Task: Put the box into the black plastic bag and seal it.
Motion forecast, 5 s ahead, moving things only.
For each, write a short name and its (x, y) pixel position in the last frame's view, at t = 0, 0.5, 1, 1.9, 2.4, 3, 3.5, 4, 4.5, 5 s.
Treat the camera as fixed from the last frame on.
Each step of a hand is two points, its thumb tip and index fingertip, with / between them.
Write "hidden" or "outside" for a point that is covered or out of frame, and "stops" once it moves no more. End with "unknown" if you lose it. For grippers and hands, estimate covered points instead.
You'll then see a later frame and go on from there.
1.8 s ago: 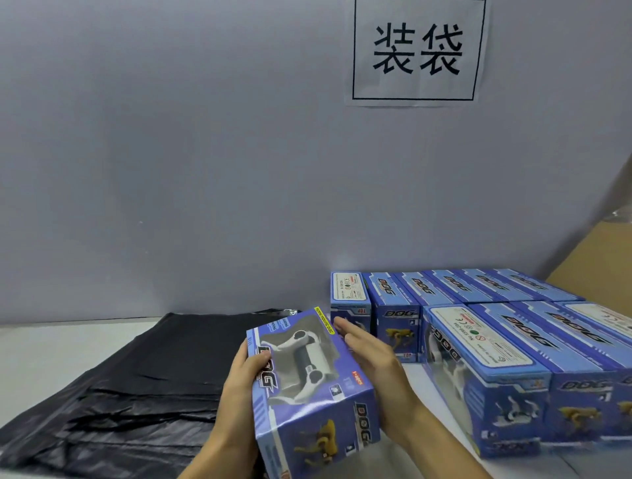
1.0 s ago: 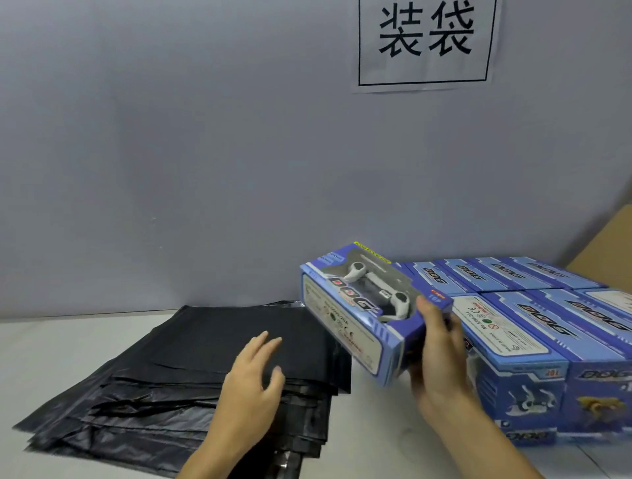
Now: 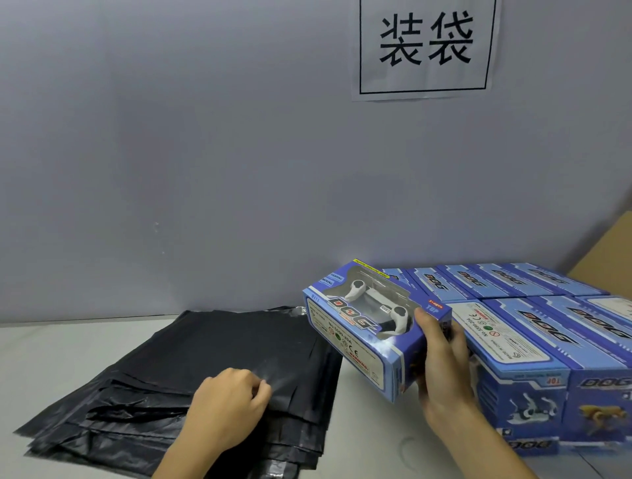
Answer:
blue toy dog box: (375, 328) (355, 338) (355, 353) (356, 366) (353, 383) (336, 384) (331, 384) (330, 380) (329, 380) (335, 373)
black plastic bag: (237, 356) (229, 355) (219, 363) (205, 365) (199, 365) (197, 371) (199, 369) (208, 360) (209, 359) (218, 358)
left hand: (263, 373)/(237, 399) (283, 378)/(281, 362) (274, 390)/(256, 388) (268, 372)/(261, 369) (255, 395)/(268, 350) (244, 358)/(261, 341) (257, 363)/(275, 327) (256, 370)/(283, 331) (293, 381)/(297, 328) (299, 387)/(300, 328)
right hand: (415, 309)/(427, 298) (398, 316)/(401, 309) (395, 321)/(396, 318) (400, 320)/(381, 334) (389, 327)/(370, 353) (375, 336)/(374, 350) (369, 336)/(370, 354) (370, 336)/(368, 348) (364, 340)/(363, 350) (368, 341)/(368, 346)

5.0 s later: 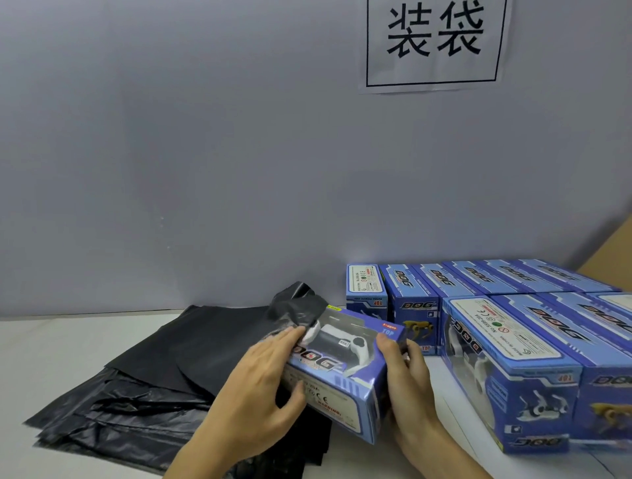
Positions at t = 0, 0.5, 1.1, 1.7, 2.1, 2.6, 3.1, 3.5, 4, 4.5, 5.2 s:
blue toy dog box: (342, 368) (340, 355) (336, 363) (342, 372) (342, 378) (354, 372) (357, 383) (360, 382) (330, 382) (313, 393) (320, 406)
black plastic bag: (227, 351) (225, 351) (242, 361) (269, 333) (267, 330) (282, 345) (290, 343) (287, 342) (272, 338) (283, 336) (290, 337)
left hand: (305, 381)/(306, 323) (307, 395)/(286, 306) (261, 352)/(266, 309) (281, 356)/(293, 322) (296, 376)/(313, 333) (291, 402)/(301, 319) (307, 426)/(316, 341) (311, 425)/(327, 343) (337, 401)/(312, 314) (323, 410)/(314, 336) (321, 460)/(324, 393)
right hand: (375, 337)/(374, 342) (389, 333)/(380, 339) (382, 330)/(379, 341) (374, 339)/(374, 350) (370, 342)/(369, 353) (390, 332)/(374, 346) (376, 335)/(361, 351) (371, 330)/(363, 337) (338, 351)/(346, 344) (335, 375)/(342, 332) (322, 370)/(331, 377)

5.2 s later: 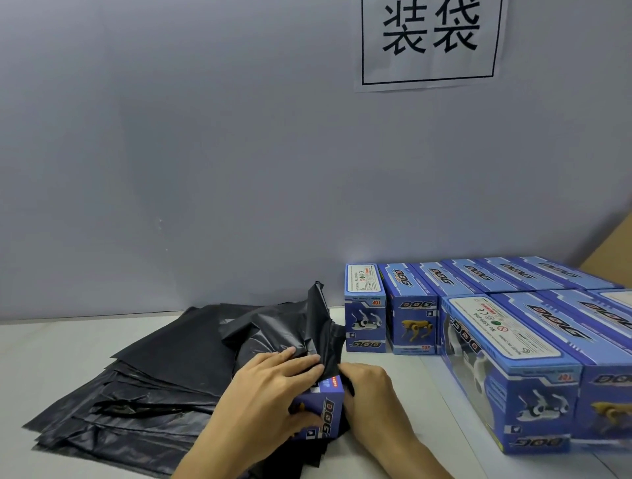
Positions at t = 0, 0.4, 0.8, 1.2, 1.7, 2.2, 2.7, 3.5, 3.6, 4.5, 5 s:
blue toy dog box: (318, 407) (303, 382) (312, 390) (295, 385) (287, 358) (275, 383) (301, 382) (310, 386) (309, 387) hidden hidden
black plastic bag: (288, 338) (290, 338) (292, 333) (294, 339) (288, 338) (291, 342) (295, 345) (299, 346) (301, 346) (298, 350) (299, 357)
left hand: (319, 462)/(322, 394) (310, 383)/(298, 315) (314, 414)/(340, 356) (298, 455)/(312, 366) (297, 396)/(288, 322) (265, 391)/(242, 315) (274, 368)/(254, 367) (256, 373)/(258, 376) (265, 372)/(255, 370) (272, 394)/(285, 350) (260, 398)/(277, 400)
right hand: (321, 371)/(330, 378) (349, 356)/(341, 359) (351, 354)/(344, 354) (353, 357)/(346, 359) (318, 371)/(314, 375) (344, 363)/(337, 345) (323, 372)/(337, 336) (344, 379)/(338, 353) (346, 380)/(338, 355) (329, 390)/(322, 377) (351, 398)/(334, 406)

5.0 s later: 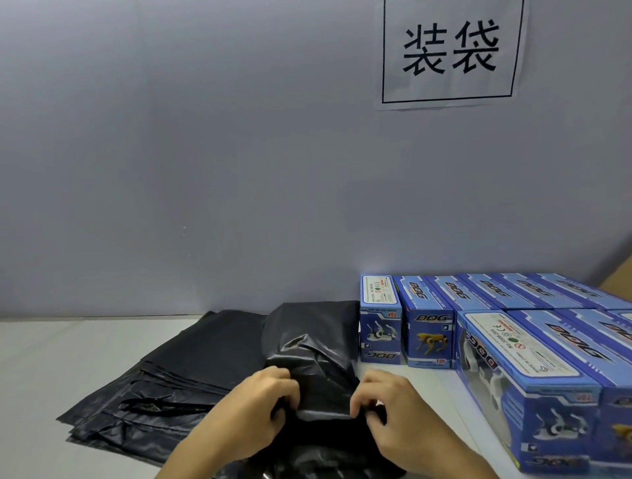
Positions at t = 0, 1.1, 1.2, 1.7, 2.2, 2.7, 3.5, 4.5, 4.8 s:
black plastic bag: (316, 365) (315, 384) (315, 378) (318, 350) (313, 357) (312, 379) (307, 382) (325, 382) (321, 380)
left hand: (278, 403)/(295, 406) (253, 423)/(278, 437) (237, 411)/(272, 415) (258, 375)/(264, 377) (235, 344)/(257, 345) (237, 361)/(230, 394) (246, 373)/(258, 329) (351, 360)/(331, 368) (332, 354)/(321, 341)
right hand: (366, 408)/(350, 415) (365, 430)/(366, 422) (375, 404)/(379, 401) (401, 357)/(404, 362) (401, 340)/(396, 343) (383, 362)/(383, 368) (380, 367)/(383, 371) (392, 357)/(395, 363) (376, 376)/(383, 378)

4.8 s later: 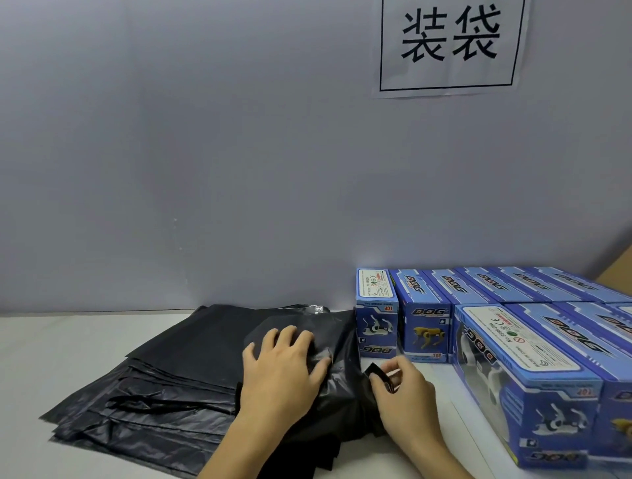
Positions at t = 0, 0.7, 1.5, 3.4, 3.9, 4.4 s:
black plastic bag: (316, 375) (311, 377) (319, 345) hidden hidden hidden
blue toy dog box: (526, 381) (526, 381) (526, 381) (526, 381) (526, 381) (505, 389)
left hand: (327, 349)/(316, 336) (296, 343)/(287, 338) (296, 332)/(282, 316) unknown
right hand: (372, 371)/(379, 373) (336, 363)/(349, 332) (348, 349)/(349, 323) unknown

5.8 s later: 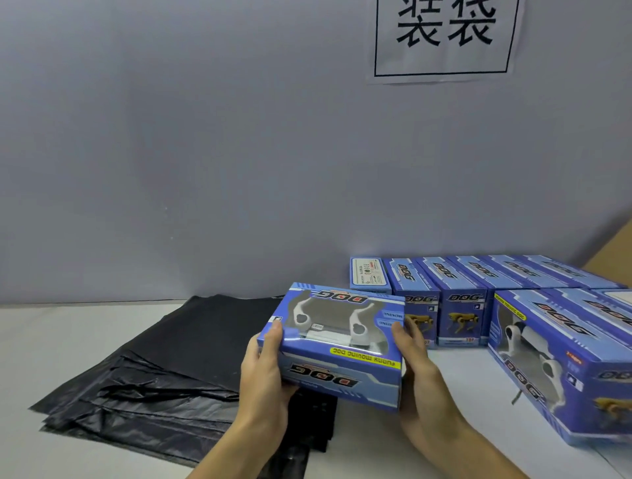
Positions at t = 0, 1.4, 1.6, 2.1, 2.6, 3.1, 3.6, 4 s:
blue toy dog box: (336, 344) (418, 363) (404, 344) (368, 360) (354, 364) (342, 364) stops
black plastic bag: (202, 341) (230, 352) (228, 349) (218, 349) (218, 345) (215, 346) (220, 347) (225, 344)
left hand: (282, 320)/(291, 325) (270, 368)/(287, 363) (268, 364)/(277, 353) (264, 341)/(276, 324) (267, 340)/(279, 329) (274, 337)/(285, 339) (290, 335)/(300, 337) (292, 335)/(294, 311)
right hand: (389, 330)/(385, 310) (446, 319)/(441, 339) (442, 312)/(422, 325) (416, 326)/(389, 337) (399, 326)/(396, 330) (379, 336)/(394, 333) (371, 343)/(388, 342) (369, 344)/(388, 335)

